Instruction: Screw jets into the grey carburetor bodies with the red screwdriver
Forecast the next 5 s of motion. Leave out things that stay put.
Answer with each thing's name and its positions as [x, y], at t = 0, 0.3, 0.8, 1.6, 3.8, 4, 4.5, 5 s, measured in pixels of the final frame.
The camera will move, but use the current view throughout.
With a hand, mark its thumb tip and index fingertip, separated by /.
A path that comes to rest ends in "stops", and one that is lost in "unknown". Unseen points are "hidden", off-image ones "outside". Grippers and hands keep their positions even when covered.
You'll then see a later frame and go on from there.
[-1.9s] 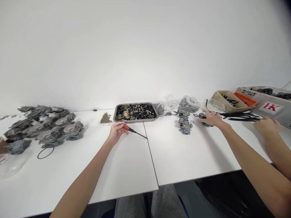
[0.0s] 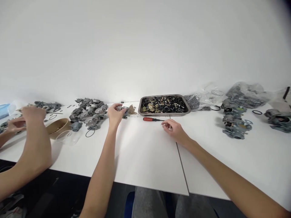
grey carburetor body: [121, 111] [156, 126] [159, 140] [157, 146] stops
brass shaft with black lever: hidden hidden hidden hidden [155, 118] [146, 116] [141, 143] [142, 146]
left hand: [126, 109]/[123, 106] [150, 122]/[149, 115] [150, 122]/[153, 119] [147, 122]/[149, 121] [147, 112]/[146, 113] [145, 117]/[141, 115] [142, 143]/[137, 140] [141, 149]/[134, 145]
right hand: [164, 126]/[162, 126] [164, 125]/[162, 119] [158, 142]/[160, 137] [159, 146]/[160, 139] [159, 131]/[157, 125] [162, 156]/[151, 131] [161, 164]/[149, 134] [158, 164]/[151, 133]

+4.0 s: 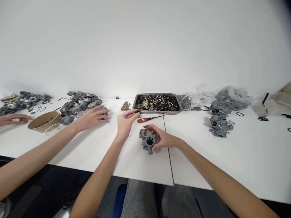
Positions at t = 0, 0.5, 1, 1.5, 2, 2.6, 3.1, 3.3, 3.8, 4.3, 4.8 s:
brass shaft with black lever: [140, 113] [134, 138] [134, 140] [141, 141] stops
left hand: [138, 113]/[135, 111] [134, 138]/[130, 135] [133, 143]/[127, 139] [139, 143]/[139, 142] [142, 141]/[140, 138] [142, 143]/[139, 140] [139, 143]/[139, 140] [139, 143]/[138, 141] [138, 142]/[137, 140] [140, 143]/[139, 142] [136, 121]/[137, 120]
right hand: [152, 150]/[144, 127] [151, 158]/[142, 130] [149, 158]/[143, 129] [148, 158]/[142, 129] [148, 157]/[142, 129] [148, 157]/[143, 130] [148, 157]/[143, 130] [148, 157]/[143, 130] [148, 157]/[142, 129] [148, 157]/[143, 130] [150, 141]/[144, 126]

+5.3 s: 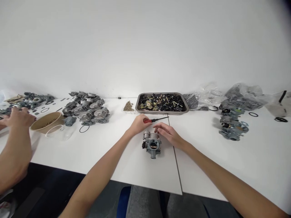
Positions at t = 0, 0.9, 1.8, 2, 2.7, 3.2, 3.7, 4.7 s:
red-handled screwdriver: [154, 121] [122, 106] [118, 102] [120, 101] [148, 114] [147, 113] [144, 112] [146, 113]
tiny brass screw: hidden hidden [131, 102] [137, 102] [163, 121] [164, 122] [166, 120] [165, 120]
left hand: [151, 121]/[150, 121] [124, 102]/[122, 103] [117, 97]/[115, 100] [118, 96]/[115, 99] [147, 108]/[143, 109] [145, 107]/[142, 109] [142, 105]/[138, 108] [144, 108]/[140, 110]
right hand: [158, 128]/[153, 128] [157, 129]/[154, 134] [157, 128]/[154, 132] [157, 126]/[157, 126] [160, 125]/[160, 122] [162, 123]/[162, 122] [165, 121]/[164, 118] [164, 120]/[164, 119]

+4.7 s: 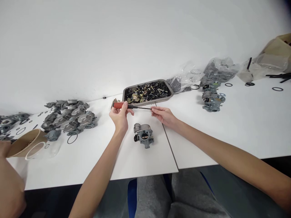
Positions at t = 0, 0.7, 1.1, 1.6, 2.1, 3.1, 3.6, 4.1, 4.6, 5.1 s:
red-handled screwdriver: [130, 107] [122, 106] [115, 107] [116, 107] [115, 107] [113, 106] [113, 107] [116, 109] [134, 105] [136, 111]
round brass plate: hidden hidden hidden [138, 97] [137, 95] [143, 136] stops
tiny brass screw: [152, 109] [149, 106] [139, 112] [139, 114] [139, 114] [138, 113] [139, 116] [141, 132] [141, 135] [138, 137]
left hand: [127, 102]/[125, 105] [118, 99]/[118, 106] [110, 99]/[113, 105] [110, 100]/[114, 105] [110, 100]/[113, 105] [105, 97]/[109, 103] [105, 97]/[110, 103] [111, 96]/[114, 103] [126, 93]/[128, 90] [142, 106]/[140, 104]
right hand: [151, 109]/[152, 108] [151, 108]/[151, 102] [140, 93]/[140, 92] [136, 95]/[137, 94] [138, 95]/[138, 95] [142, 136]/[142, 136] [146, 138]/[133, 125] [146, 152]/[132, 139] [146, 151]/[133, 140] [145, 152]/[134, 140]

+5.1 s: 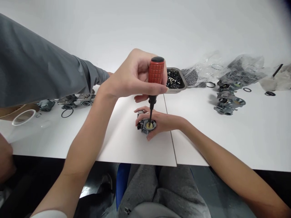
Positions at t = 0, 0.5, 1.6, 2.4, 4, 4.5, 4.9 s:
red-handled screwdriver: [153, 94] [155, 99] [152, 98] [139, 99] [152, 101] [153, 103] [152, 105]
left hand: [162, 89]/[160, 85] [166, 97]/[163, 90] [161, 94]/[168, 85] [143, 86]/[152, 76] [164, 102]/[169, 84] [161, 102]/[168, 81] [159, 105]/[166, 81]
right hand: [148, 142]/[137, 127] [148, 142]/[137, 127] [149, 142]/[138, 126] [154, 71]/[128, 71] [163, 78]/[187, 81] [143, 75]/[176, 84] [153, 78]/[160, 82]

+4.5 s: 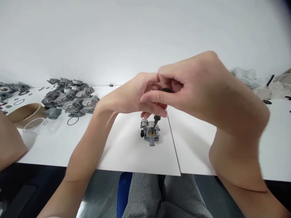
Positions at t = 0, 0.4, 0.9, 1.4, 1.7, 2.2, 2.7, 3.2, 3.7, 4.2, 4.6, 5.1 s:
red-handled screwdriver: [158, 115] [157, 116] [155, 112] [157, 110] [156, 110] [155, 111] [157, 113] [156, 113] [157, 115] [162, 116] [158, 119] [163, 113]
left hand: [165, 113]/[170, 96] [163, 116]/[168, 97] [164, 111]/[167, 89] [164, 109]/[171, 94] [165, 108]/[167, 93] [163, 109]/[172, 86] [164, 110]/[171, 94] [165, 113]/[170, 95] [166, 121]/[168, 111] [173, 132]/[159, 111] [161, 124]/[173, 115] [172, 128]/[162, 104]
right hand: [150, 93]/[177, 99] [158, 94]/[164, 97] [151, 97]/[151, 96] [159, 97]/[157, 103] [152, 94]/[156, 98] [160, 91]/[154, 95] [159, 98]/[155, 104] [159, 99]/[158, 103] [169, 115]/[159, 92] [151, 151]/[142, 119] [150, 149]/[142, 119] [150, 149]/[142, 121]

